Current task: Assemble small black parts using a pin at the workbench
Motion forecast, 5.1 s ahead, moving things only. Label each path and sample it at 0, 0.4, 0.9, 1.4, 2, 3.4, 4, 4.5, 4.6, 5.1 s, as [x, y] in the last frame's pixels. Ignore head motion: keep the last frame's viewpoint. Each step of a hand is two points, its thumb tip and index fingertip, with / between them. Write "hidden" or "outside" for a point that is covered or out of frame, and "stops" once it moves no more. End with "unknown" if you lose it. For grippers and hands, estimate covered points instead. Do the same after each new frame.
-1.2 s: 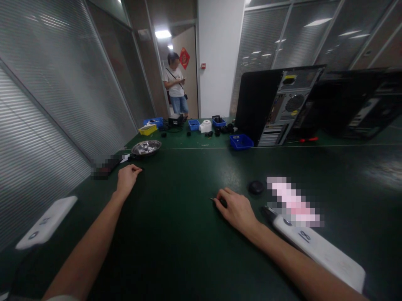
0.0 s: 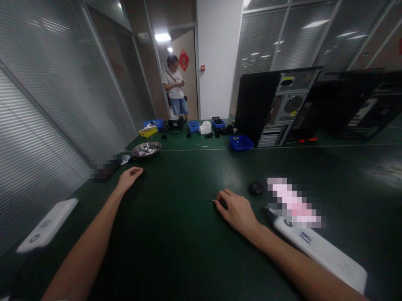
thin metal pin: [214, 200] [213, 201] [214, 200] [212, 201] [212, 201] hidden hidden [197, 215] [186, 239] [185, 238]
small black part: [143, 171] [153, 172] [206, 200] [207, 202] [207, 201] [209, 200] [211, 203] [177, 174] [165, 170] [156, 168]
left hand: [145, 172]/[143, 171] [155, 173]/[155, 172] [204, 199]/[207, 200] [206, 204]/[208, 200] [204, 202]/[210, 198] [208, 206]/[216, 195] [209, 206]/[217, 201] [176, 177]/[179, 172] [167, 173]/[169, 169] [155, 169]/[157, 167]
right hand: [217, 201]/[219, 203] [217, 201]/[219, 203] [217, 201]/[219, 203] [215, 202]/[217, 204] [216, 201]/[217, 203] [215, 197]/[217, 199] [218, 198]/[221, 199] [206, 216]/[205, 216] [194, 241]/[193, 239] [191, 243]/[192, 243]

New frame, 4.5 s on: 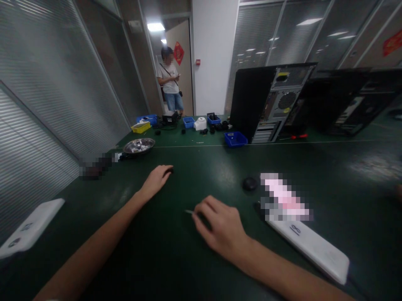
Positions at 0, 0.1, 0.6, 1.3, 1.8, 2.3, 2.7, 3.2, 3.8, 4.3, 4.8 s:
thin metal pin: [190, 212] [180, 237] [179, 236] [179, 237] [180, 237] [180, 234] [210, 187] [206, 199] [205, 202] [207, 199] [208, 197]
small black part: [171, 171] [158, 167] [149, 165] hidden hidden hidden hidden hidden hidden hidden hidden
small black part: hidden hidden hidden hidden [148, 166] [161, 168] [199, 196] [200, 200] [199, 202] [202, 206] [202, 202]
left hand: [169, 174]/[173, 169] [160, 170]/[162, 166] [148, 166]/[150, 164] [146, 167]/[148, 163] [147, 167]/[148, 167] [157, 169]/[158, 168] [196, 197]/[197, 196] [198, 204]/[202, 199] [197, 202]/[202, 200] [200, 207]/[207, 204] [200, 206]/[210, 196]
right hand: [200, 213]/[199, 213] [187, 238]/[187, 236] [184, 241]/[186, 240] [184, 240]/[186, 239] [185, 240]/[186, 240] [185, 238]/[186, 237] [213, 190]/[212, 195] [210, 200]/[212, 202] [209, 202]/[210, 205] [206, 204]/[206, 205] [211, 198]/[213, 200]

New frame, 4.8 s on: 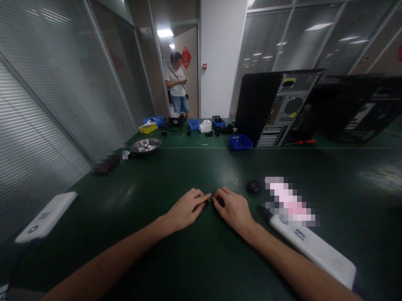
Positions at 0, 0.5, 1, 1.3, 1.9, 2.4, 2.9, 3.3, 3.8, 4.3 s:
small black part: [207, 201] [204, 199] [125, 170] [125, 170] hidden hidden hidden hidden hidden hidden
small black part: hidden hidden hidden hidden hidden hidden hidden [127, 171] [204, 202] [203, 203]
left hand: [205, 206]/[214, 196] [200, 201]/[207, 196] [125, 172]/[126, 169] [124, 170]/[125, 168] [125, 173]/[128, 171] [125, 173]/[127, 170] [125, 172]/[126, 171] [128, 172]/[128, 171] [203, 207]/[205, 208] [200, 205]/[205, 201]

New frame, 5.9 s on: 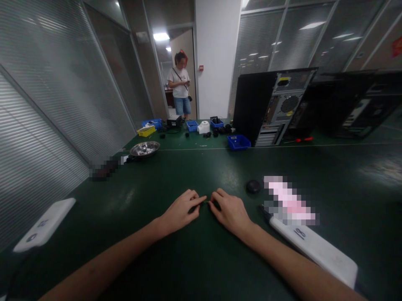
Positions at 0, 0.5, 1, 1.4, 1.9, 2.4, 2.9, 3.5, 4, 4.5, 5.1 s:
small black part: [203, 202] [200, 201] [125, 175] [120, 175] hidden hidden hidden hidden hidden hidden hidden
small black part: hidden hidden hidden hidden hidden [120, 176] [123, 176] [201, 204] [201, 206] stops
left hand: [199, 209]/[209, 197] [195, 204]/[204, 199] [126, 176]/[126, 173] [119, 176]/[118, 175] [119, 176]/[121, 174] [118, 176]/[120, 175] [123, 176]/[122, 176] [199, 207]/[201, 206] [197, 207]/[201, 203] [199, 209]/[205, 207] [200, 212]/[204, 211]

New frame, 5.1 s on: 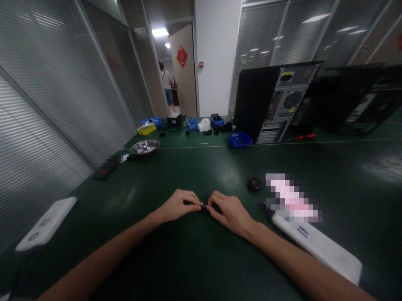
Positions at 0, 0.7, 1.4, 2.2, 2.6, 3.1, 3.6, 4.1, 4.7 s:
small black part: [203, 207] [206, 206] [208, 204] [119, 173] hidden hidden hidden hidden hidden
small black part: hidden hidden hidden hidden hidden hidden [151, 169] [202, 201] [203, 203]
left hand: [201, 210]/[206, 209] [202, 209]/[210, 203] [205, 210]/[213, 206] [118, 174]/[118, 173] [117, 174]/[118, 173] [118, 174]/[118, 174] [151, 173]/[150, 172] [200, 203]/[201, 198] [199, 205]/[206, 202]
right hand: [209, 207]/[210, 208] [210, 204]/[211, 205] [216, 198]/[217, 200] [216, 199]/[217, 200] [216, 199]/[217, 200] [216, 199]/[217, 200] [216, 199]/[217, 200] [212, 202]/[213, 202] [211, 203]/[212, 204]

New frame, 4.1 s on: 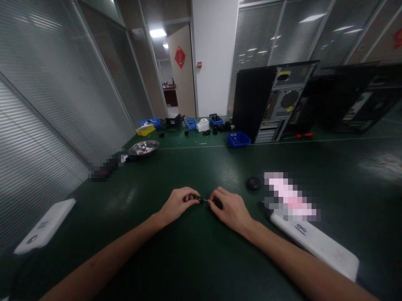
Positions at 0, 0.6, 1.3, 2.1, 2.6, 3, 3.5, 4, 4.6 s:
thin metal pin: [207, 200] [206, 202] [208, 200] [210, 198] [210, 192] stops
small black part: [201, 201] [202, 203] [204, 203] [202, 200] [186, 187] [122, 177] [120, 177] hidden hidden
left hand: [199, 203]/[200, 198] [198, 205]/[205, 201] [200, 206]/[207, 202] [199, 205]/[207, 197] [181, 190]/[187, 185] [120, 179]/[122, 176] [119, 178]/[121, 175] [117, 178]/[120, 175] [117, 179]/[118, 178]
right hand: [211, 201]/[212, 202] [210, 203]/[211, 204] [209, 204]/[209, 204] [215, 198]/[216, 201] [215, 193]/[217, 196] [214, 194]/[216, 197] stops

